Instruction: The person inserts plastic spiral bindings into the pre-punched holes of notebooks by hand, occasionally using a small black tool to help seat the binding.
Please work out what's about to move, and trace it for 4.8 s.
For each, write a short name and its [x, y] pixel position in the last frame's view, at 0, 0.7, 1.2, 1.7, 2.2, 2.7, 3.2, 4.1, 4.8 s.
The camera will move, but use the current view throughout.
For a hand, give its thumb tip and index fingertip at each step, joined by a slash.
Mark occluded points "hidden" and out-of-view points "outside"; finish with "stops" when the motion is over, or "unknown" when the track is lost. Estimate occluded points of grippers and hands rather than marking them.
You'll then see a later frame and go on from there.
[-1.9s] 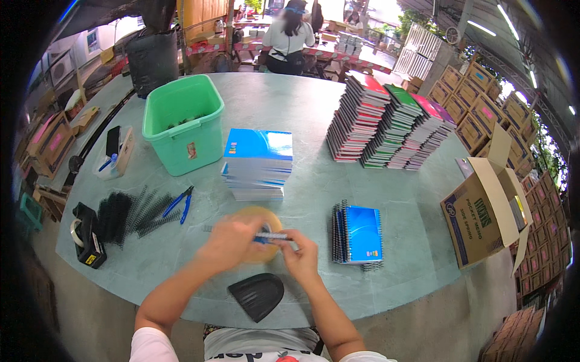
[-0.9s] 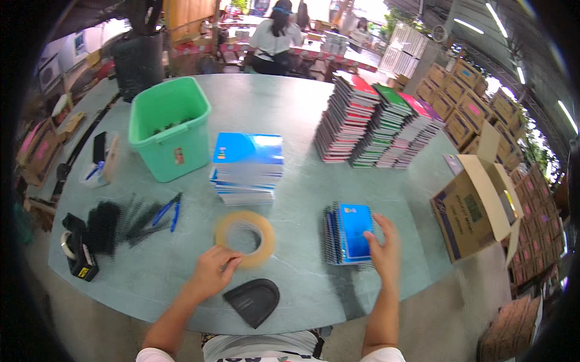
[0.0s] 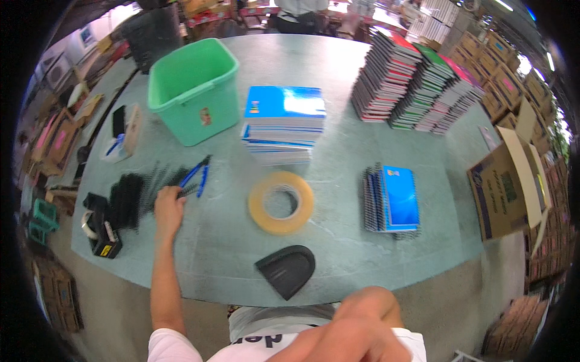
blue pocket notebook: [285, 102] [296, 103] [286, 203] [287, 207] [289, 210] stops
black spiral binding coil: hidden [161, 196] [237, 192] [239, 205] [217, 210] [218, 209] [225, 208] [246, 193] [268, 197]
black rounded hand tool: [287, 270] [287, 270] [287, 270] [287, 270] [287, 270] [287, 270] [295, 276] [251, 216] [269, 227]
left hand: [182, 200]/[179, 192] [171, 202]/[164, 188] [258, 194]/[257, 186] [242, 206]/[240, 202] [250, 207]/[243, 199] [252, 213]/[244, 199] [292, 270]/[300, 251] [237, 215]/[242, 198] [262, 217]/[266, 200]
right hand: outside [271, 125]/[254, 105] [312, 206]/[310, 192] [294, 214]/[291, 199] [297, 216]/[291, 203] [298, 218]/[293, 203] [297, 214]/[294, 201] stops

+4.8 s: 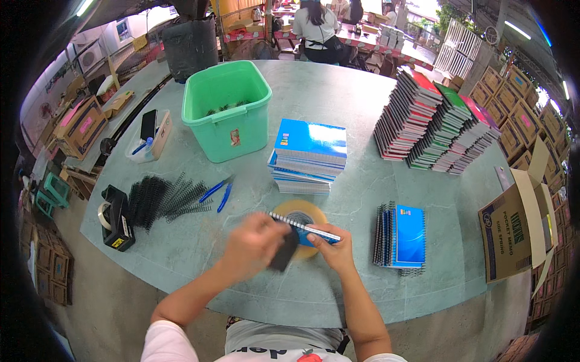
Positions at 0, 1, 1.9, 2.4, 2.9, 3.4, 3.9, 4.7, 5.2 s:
blue pocket notebook: [305, 234] [306, 231] [290, 229] [292, 226] [291, 226] [292, 228] [422, 218] [410, 237] [410, 237]
blue pocket notebook: [312, 138] [312, 138] [312, 138] [312, 138] [312, 138] [312, 138] [312, 138] [321, 152] [311, 229]
black spiral binding coil: [285, 221] [280, 221] [285, 221] [285, 218] [284, 218] [286, 217] [411, 215] [394, 235] [394, 235]
black rounded hand tool: [282, 249] [306, 257] [293, 285] stops
left hand: [277, 239]/[282, 224] [304, 245]/[307, 228] [327, 245]/[328, 234] [319, 243]/[322, 235] [321, 244]/[324, 236] [324, 246]/[323, 237] [308, 225]/[308, 210] [294, 169]/[299, 153] [210, 218]/[212, 211]
right hand: [308, 237]/[308, 228] [309, 244]/[305, 229] [317, 242]/[312, 236] [313, 240]/[311, 231] [317, 240]/[314, 233] [316, 239]/[313, 233] [418, 250]/[420, 225] [363, 251]/[372, 234] [319, 229]/[321, 214]

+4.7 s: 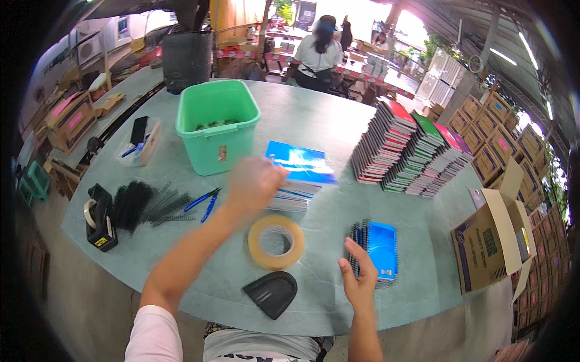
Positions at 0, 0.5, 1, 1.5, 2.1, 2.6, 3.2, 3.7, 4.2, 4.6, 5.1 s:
blue pocket notebook: [304, 172] [289, 241] [267, 244] [270, 242] [275, 243] [280, 243] [272, 242] [280, 241] stops
black spiral binding coil: hidden hidden [182, 217] [231, 237] [240, 238] [238, 235] [222, 243] [236, 220] [259, 231] [256, 238] [255, 227]
black rounded hand tool: [272, 293] [272, 293] [272, 293] [272, 293] [272, 293] [272, 293] [275, 293] [247, 254] [254, 232] [270, 255] [282, 254]
left hand: [278, 186]/[284, 171] [194, 227]/[196, 220] [185, 222]/[183, 217] [241, 240]/[241, 230] [246, 242]/[243, 232] [245, 241]/[239, 232] [275, 293]/[280, 273] [242, 249]/[253, 236] [245, 232]/[251, 215] [264, 249]/[275, 235] [271, 239]/[279, 228]
right hand: [339, 261]/[347, 247] [299, 241]/[300, 228] [269, 244]/[271, 235] [264, 238]/[263, 230] [264, 245]/[262, 235] [253, 239]/[257, 230] [268, 239]/[270, 227] [292, 247]/[291, 236] [294, 249]/[293, 240] [294, 250]/[291, 240] [288, 251]/[284, 239]

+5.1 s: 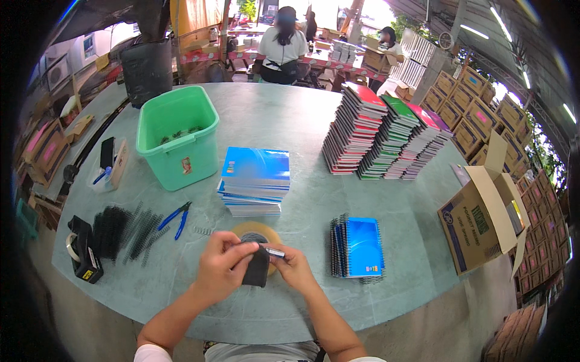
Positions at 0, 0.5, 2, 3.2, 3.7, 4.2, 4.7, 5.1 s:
blue pocket notebook: [258, 252] [257, 255] [258, 258] [261, 257] [263, 255] [252, 251] [276, 260] [370, 248]
black spiral binding coil: [228, 238] [232, 248] [231, 253] [245, 246] [250, 245] [247, 240] [298, 266] [386, 247]
black rounded hand tool: [255, 267] [261, 306] stops
left hand: [242, 252]/[247, 241] [263, 274]/[264, 258] [267, 264]/[260, 257] [258, 260]/[254, 248] [263, 257]/[263, 242] [278, 262]/[283, 254] [280, 289]/[281, 276] unknown
right hand: [266, 258]/[260, 247] [266, 261]/[264, 248] [269, 263]/[270, 250] [274, 256]/[268, 246] [271, 256]/[269, 249] [276, 260]/[274, 251] [283, 253]/[287, 236] [381, 243]/[390, 229]

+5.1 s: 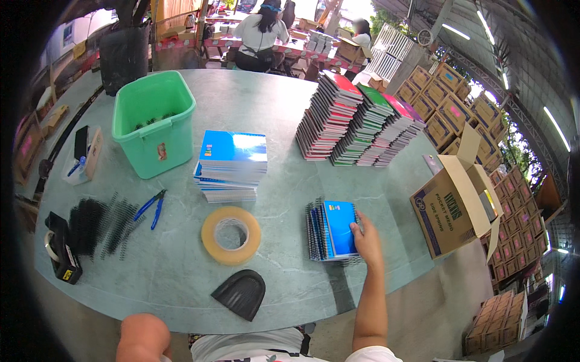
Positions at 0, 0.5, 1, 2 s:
right hand: [351, 223]/[359, 209] [198, 309]/[189, 305] [156, 324]/[169, 318] [156, 329]/[171, 324]

